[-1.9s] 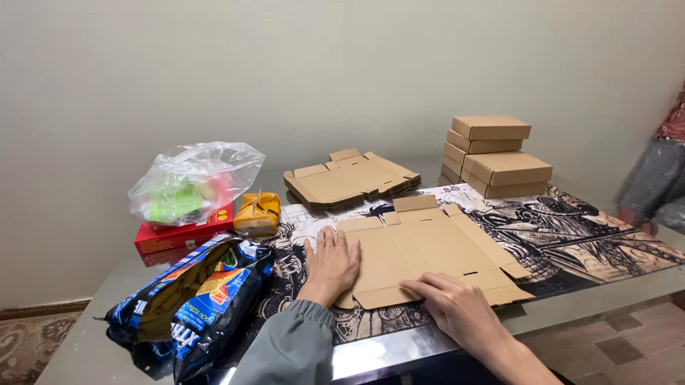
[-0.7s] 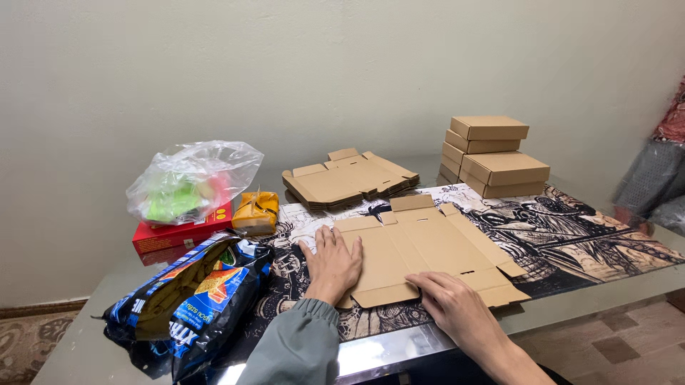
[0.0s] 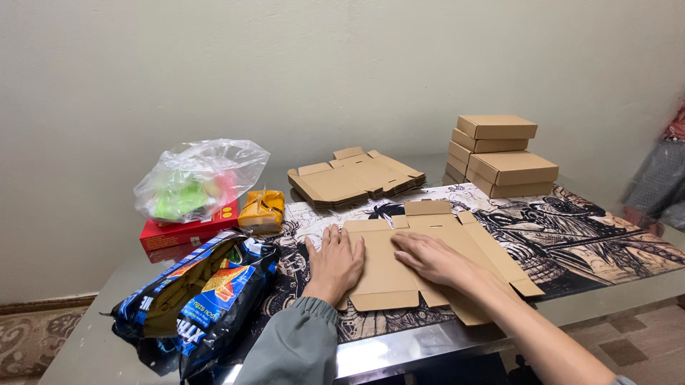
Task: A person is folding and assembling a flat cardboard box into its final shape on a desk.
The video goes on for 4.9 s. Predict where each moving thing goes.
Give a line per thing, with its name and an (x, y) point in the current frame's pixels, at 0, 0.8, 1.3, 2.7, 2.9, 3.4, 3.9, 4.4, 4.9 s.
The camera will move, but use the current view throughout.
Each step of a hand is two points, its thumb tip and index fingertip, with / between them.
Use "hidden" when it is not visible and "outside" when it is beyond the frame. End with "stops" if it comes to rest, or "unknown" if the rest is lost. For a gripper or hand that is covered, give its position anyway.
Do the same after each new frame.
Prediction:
left hand: (362, 244)/(344, 236) (369, 243)/(354, 239) (377, 245)/(358, 241) (390, 252)/(375, 239) (389, 252)/(375, 238) (400, 259)/(400, 248) (432, 263)/(407, 244) (435, 261)/(409, 242) (438, 268)/(426, 248)
right hand: (399, 256)/(390, 242) (390, 259)/(384, 242) (390, 250)/(385, 234) (411, 238)/(410, 226) (405, 237)/(411, 220) (407, 236)/(409, 223) (436, 231)/(434, 218) (440, 232)/(442, 225) (456, 236)/(457, 233)

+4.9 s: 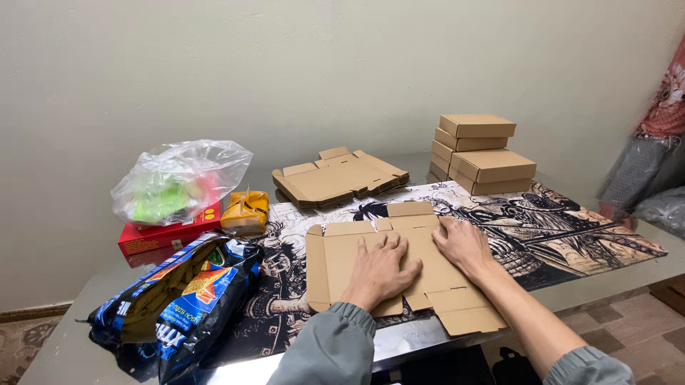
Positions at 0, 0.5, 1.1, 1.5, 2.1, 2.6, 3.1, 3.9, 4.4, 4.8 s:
left hand: (419, 265)/(408, 245) (444, 301)/(412, 247) (442, 296)/(414, 246) (443, 296)/(413, 247) (438, 299)/(413, 256) (429, 283)/(412, 254) (440, 294)/(412, 261) (442, 290)/(407, 274) (440, 284)/(414, 279) (438, 280)/(421, 277)
right hand: (437, 233)/(439, 230) (438, 234)/(433, 225) (439, 229)/(432, 223) (478, 205)/(468, 219) (502, 192)/(473, 202) (462, 275)/(416, 310) (528, 248)/(511, 275) (488, 272)/(477, 257) stops

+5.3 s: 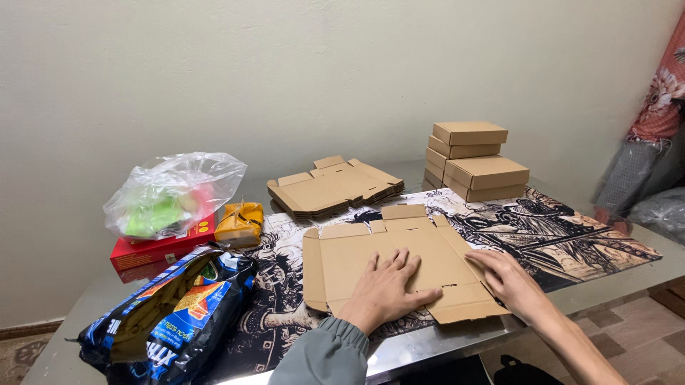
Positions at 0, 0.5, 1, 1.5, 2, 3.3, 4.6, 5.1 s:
left hand: (441, 296)/(420, 262) (443, 299)/(446, 284) (456, 321)/(452, 281) (457, 318)/(456, 282) (460, 327)/(462, 285) (338, 306)/(336, 275) stops
right hand: (479, 273)/(462, 256) (463, 283)/(459, 258) (461, 288)/(459, 259) (483, 270)/(465, 253) (487, 278)/(464, 253) (480, 272)/(466, 257) unknown

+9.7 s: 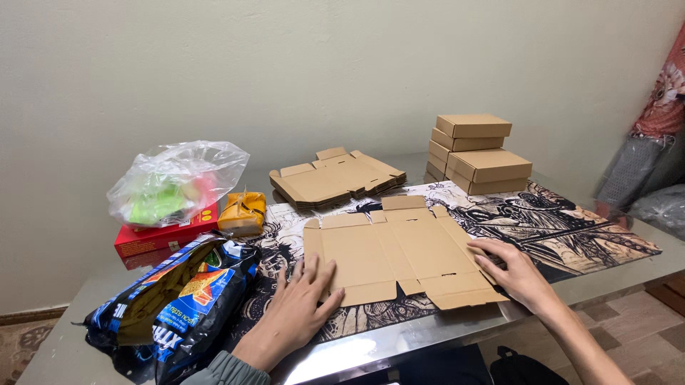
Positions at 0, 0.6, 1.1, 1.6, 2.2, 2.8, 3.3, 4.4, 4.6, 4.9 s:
flat die-cut cardboard box blank: (399, 248) (415, 246) (400, 242) (410, 247) (402, 245) (397, 241) stops
left hand: (344, 296)/(334, 264) (332, 301)/(344, 275) (324, 260)/(332, 260) (319, 265)/(332, 262) (315, 296)/(326, 285) (329, 295)/(327, 267) stops
right hand: (476, 263)/(468, 250) (500, 258)/(494, 236) (502, 262)/(490, 237) (501, 261)/(484, 229) (485, 262)/(482, 244) (482, 263)/(473, 255) (479, 262)/(470, 250) (475, 261)/(471, 245) stops

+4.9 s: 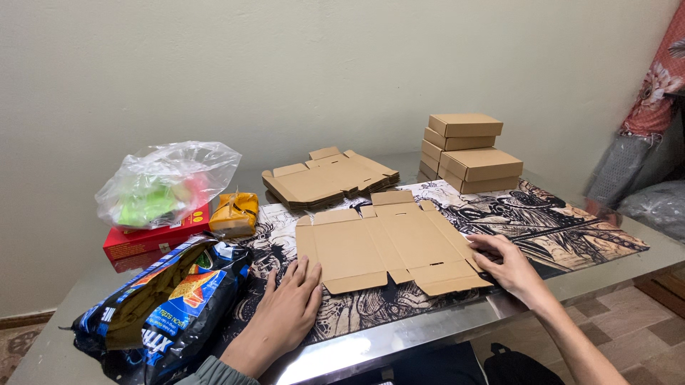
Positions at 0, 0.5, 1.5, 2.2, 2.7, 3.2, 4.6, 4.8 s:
flat die-cut cardboard box blank: (390, 241) (390, 241) (390, 241) (390, 241) (390, 241) (390, 241) (407, 219) (399, 220)
left hand: (321, 293)/(320, 268) (321, 293)/(320, 268) (321, 293)/(320, 268) (320, 294)/(322, 269) (321, 293)/(324, 269) (320, 288)/(320, 269) (278, 229)/(244, 187) (320, 247)/(262, 181)
right hand: (472, 257)/(464, 239) (476, 257)/(462, 237) (457, 271)/(457, 250) (460, 296)/(450, 254) (422, 289)/(396, 278) (471, 259)/(454, 244) (503, 242)/(492, 228) (508, 221)/(507, 210)

